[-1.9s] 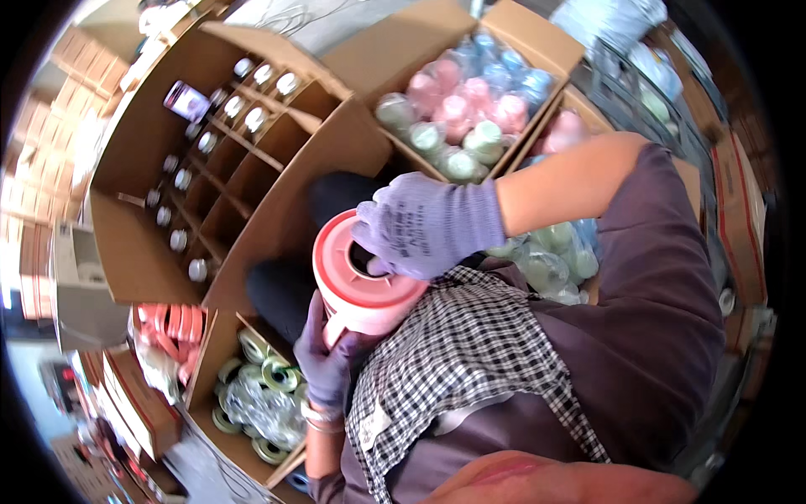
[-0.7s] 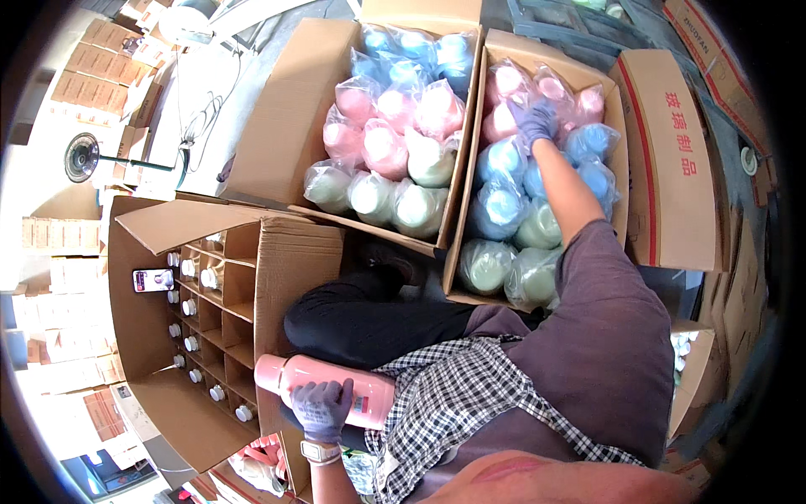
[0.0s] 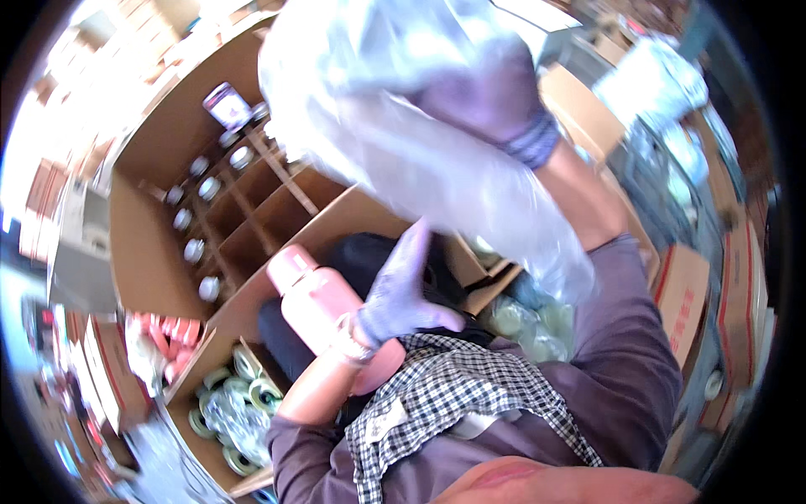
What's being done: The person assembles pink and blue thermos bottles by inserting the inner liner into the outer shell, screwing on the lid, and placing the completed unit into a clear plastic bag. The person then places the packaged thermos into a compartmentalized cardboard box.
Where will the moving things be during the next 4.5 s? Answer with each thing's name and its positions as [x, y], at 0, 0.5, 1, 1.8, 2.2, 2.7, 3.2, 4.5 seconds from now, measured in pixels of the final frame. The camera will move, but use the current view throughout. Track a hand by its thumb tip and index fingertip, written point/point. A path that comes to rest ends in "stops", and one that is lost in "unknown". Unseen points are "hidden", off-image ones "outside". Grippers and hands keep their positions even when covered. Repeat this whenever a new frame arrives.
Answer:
pink thermos: [330, 318] [330, 318] [330, 318] [348, 378] [354, 350] [421, 282] [615, 251] [607, 260]
clear plastic bag: [409, 132] [154, 335] [244, 264] [307, 316] [350, 347] [435, 275] [617, 248] [608, 258]
pink thermos cap: hidden hidden hidden hidden hidden [587, 230] [587, 230] [599, 210]
left hand: [461, 330]/[432, 214] [202, 260]/[205, 250] [238, 279]/[238, 267] [307, 373]/[305, 376] [384, 438]/[382, 429] [403, 405]/[380, 365] [414, 360]/[390, 323] [399, 344]/[373, 294]
right hand: [476, 19]/[412, 7] [207, 230]/[212, 216] [330, 218]/[328, 216] [382, 360]/[374, 352] [445, 380]/[441, 367] [456, 283]/[436, 280] [616, 277]/[622, 275] [592, 219]/[597, 193]

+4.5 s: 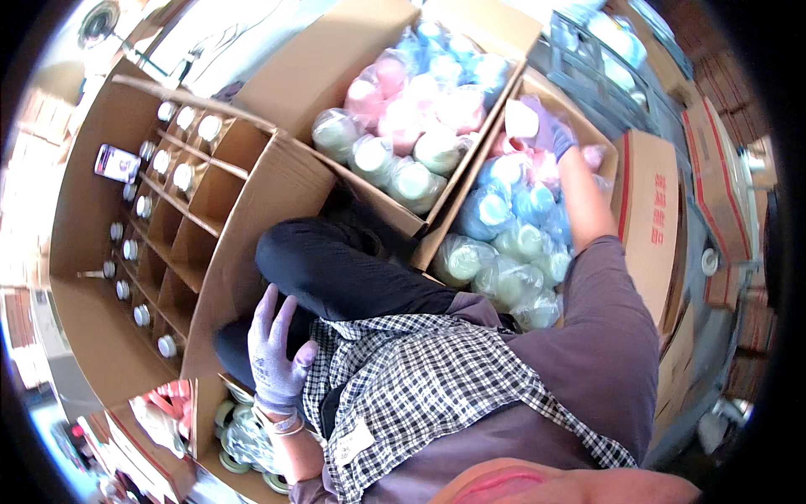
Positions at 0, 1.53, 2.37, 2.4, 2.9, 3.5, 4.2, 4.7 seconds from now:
pink thermos shell: [516, 136] [259, 374] [248, 396] [248, 396] [280, 368] [259, 412] [262, 403] [252, 393]
pink thermos cap: [521, 118] [184, 229] [179, 224] stops
silver glass liner: [169, 345] [169, 345] [181, 367] [182, 366] [266, 336] [266, 378] [268, 384] [246, 363]
left hand: [322, 346]/[288, 300] [273, 361]/[267, 378] [174, 432]/[152, 406] [169, 434]/[143, 406] [285, 377]/[236, 328] [284, 403]/[237, 389] [301, 379]/[254, 353] [272, 386]/[245, 357]
right hand: [516, 130]/[515, 101] [179, 237]/[159, 198] [203, 364]/[162, 328] [225, 366]/[177, 327] [307, 350]/[268, 292] [264, 472]/[203, 456] [249, 462]/[194, 438] [234, 449]/[184, 433]

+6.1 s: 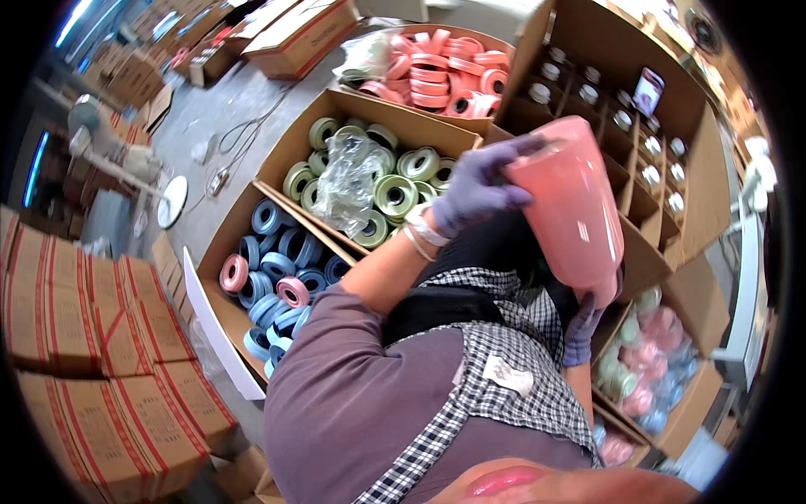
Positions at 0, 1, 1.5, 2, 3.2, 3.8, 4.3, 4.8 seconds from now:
pink thermos shell: [573, 208] [577, 278] [560, 275] [560, 275] [568, 265] [565, 261] [536, 320] [556, 302]
pink thermos cap: [600, 290] [533, 315] hidden hidden hidden hidden hidden hidden
pink threaded base ring: [293, 291] [281, 281] [527, 165] [690, 240] [613, 225] [587, 223] [571, 317] [608, 288]
left hand: [528, 205]/[534, 163] [292, 283]/[282, 283] [496, 244]/[486, 169] [601, 249]/[630, 218] [587, 236]/[595, 216] [514, 180]/[516, 173] [599, 281]/[595, 287] [544, 298]/[564, 256]
right hand: [594, 293]/[615, 266] [640, 246]/[643, 228] [517, 212]/[541, 158] [626, 217]/[655, 197] [610, 252]/[605, 222] [599, 271]/[582, 262] [531, 370]/[514, 331] [585, 332]/[604, 267]

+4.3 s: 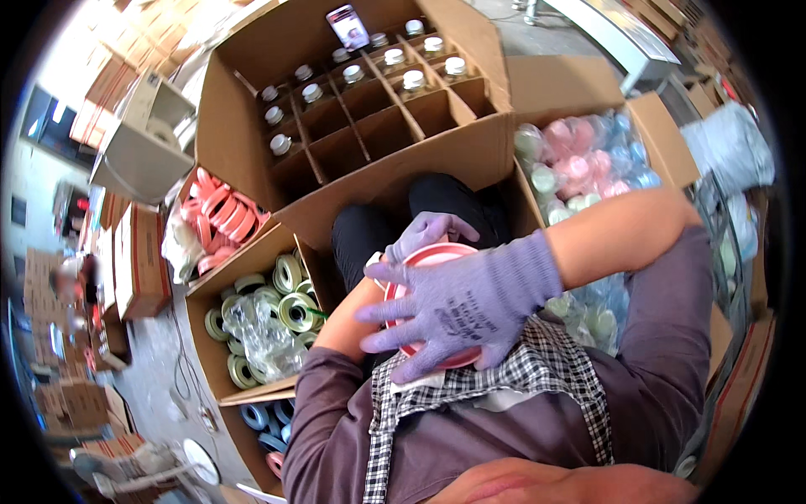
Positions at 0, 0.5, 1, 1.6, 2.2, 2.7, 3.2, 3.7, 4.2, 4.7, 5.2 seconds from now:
pink thermos shell: [435, 309] [435, 276] [424, 298] [411, 227] [405, 247] [427, 253] [427, 253] [427, 253] [424, 257] [428, 245] [424, 241]
clear plastic bag: hidden hidden hidden [668, 224] [696, 173] [429, 67] [325, 133] [371, 184] [401, 165] [424, 227] [433, 240]
pink thermos cap: hidden hidden hidden [310, 172] [377, 176] [399, 179] [399, 179] [399, 179] [398, 180] [398, 174] [399, 169]
pink threaded base ring: [435, 296] [444, 232] [445, 288] [440, 250] [430, 298] hidden hidden hidden hidden hidden hidden
left hand: [447, 221]/[456, 221] [414, 296]/[403, 239] [400, 306]/[401, 260] [393, 250]/[411, 222] [413, 251]/[419, 256] [499, 178]/[442, 113] [297, 142]/[296, 137] [381, 243]/[383, 253] [403, 270]/[399, 263] [402, 336]/[409, 326] [427, 341]/[424, 326]
right hand: [458, 358]/[402, 361] [467, 283]/[421, 225] [470, 325]/[403, 266] [598, 211]/[610, 199] [707, 186]/[685, 163] outside [389, 112]/[390, 96] [465, 239]/[463, 230] [472, 255]/[468, 247] [501, 310]/[498, 307] [436, 205]/[440, 193]

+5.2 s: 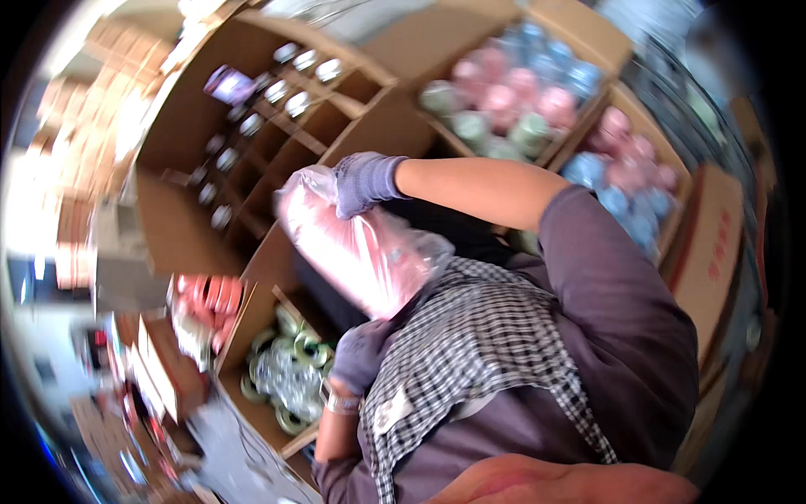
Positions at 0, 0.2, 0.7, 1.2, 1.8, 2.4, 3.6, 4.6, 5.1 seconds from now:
pink thermos shell: [359, 249] [404, 212] [620, 145] [591, 152] [599, 156] hidden hidden hidden hidden
clear plastic bag: [363, 246] [410, 206] [622, 143] [592, 149] [599, 154] hidden hidden hidden hidden
pink thermos shell: [609, 136] [609, 136] [609, 136] [609, 136] [614, 119] [348, 191] [315, 267] [341, 277] [302, 290]
pink thermos cap: [306, 199] [438, 144] [589, 114] [596, 150] [604, 153] hidden hidden hidden hidden
pink thermos cap: [615, 122] [615, 122] [615, 122] [615, 122] [627, 108] [463, 179] [282, 143] stops
silver glass liner: [298, 106] [298, 106] [298, 106] [298, 106] [298, 106] [298, 106] [252, 96] [327, 270] [325, 271]
left hand: [399, 338]/[395, 324] [386, 305]/[366, 275] [382, 266]/[367, 236] [297, 320]/[288, 306] [289, 291]/[280, 279] [312, 219]/[313, 206] [339, 270]/[332, 272] [353, 307]/[313, 241] [297, 335]/[294, 309]
right hand: [349, 215]/[352, 199] [460, 217]/[458, 224] [612, 168]/[615, 170] [578, 174]/[579, 180] [621, 112]/[638, 106] [483, 195]/[489, 142] [246, 80]/[235, 63] [399, 264]/[371, 228] [322, 305]/[272, 239]

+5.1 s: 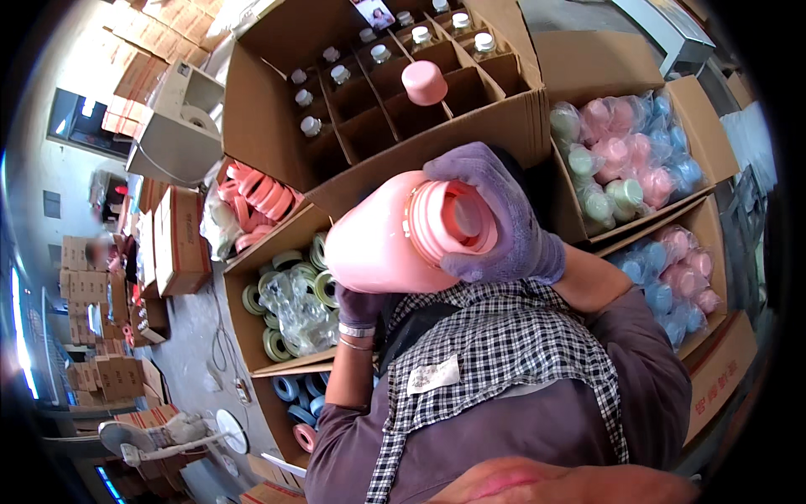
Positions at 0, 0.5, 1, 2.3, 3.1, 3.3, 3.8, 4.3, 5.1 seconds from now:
pink thermos shell: [397, 236] [418, 255] [399, 266] [343, 232] [415, 250] [428, 240] [429, 227] [442, 236] [442, 236]
pink thermos cap: [424, 82] [424, 82] [424, 82] [378, 141] hidden hidden hidden hidden hidden
silver glass liner: [436, 230] [444, 232] [421, 253] [385, 181] [421, 190] hidden hidden hidden hidden
pink threaded base ring: [305, 437] [305, 437] [305, 437] [305, 437] [305, 437] [305, 437] [307, 435] [239, 332] [413, 137]
left hand: [349, 272]/[354, 244] [386, 228]/[418, 198] [358, 240]/[398, 210] [308, 282]/[314, 262] [422, 236]/[414, 209] [369, 256]/[350, 240] [325, 426]/[307, 436] [268, 348]/[262, 328] [403, 213]/[398, 174]
right hand: [442, 267]/[438, 179] [420, 275]/[397, 196] [385, 279]/[356, 213] [411, 157]/[367, 125] [461, 190]/[435, 136] [442, 198]/[432, 169] [449, 159]/[451, 139] [344, 266]/[305, 235] [401, 195]/[396, 140]

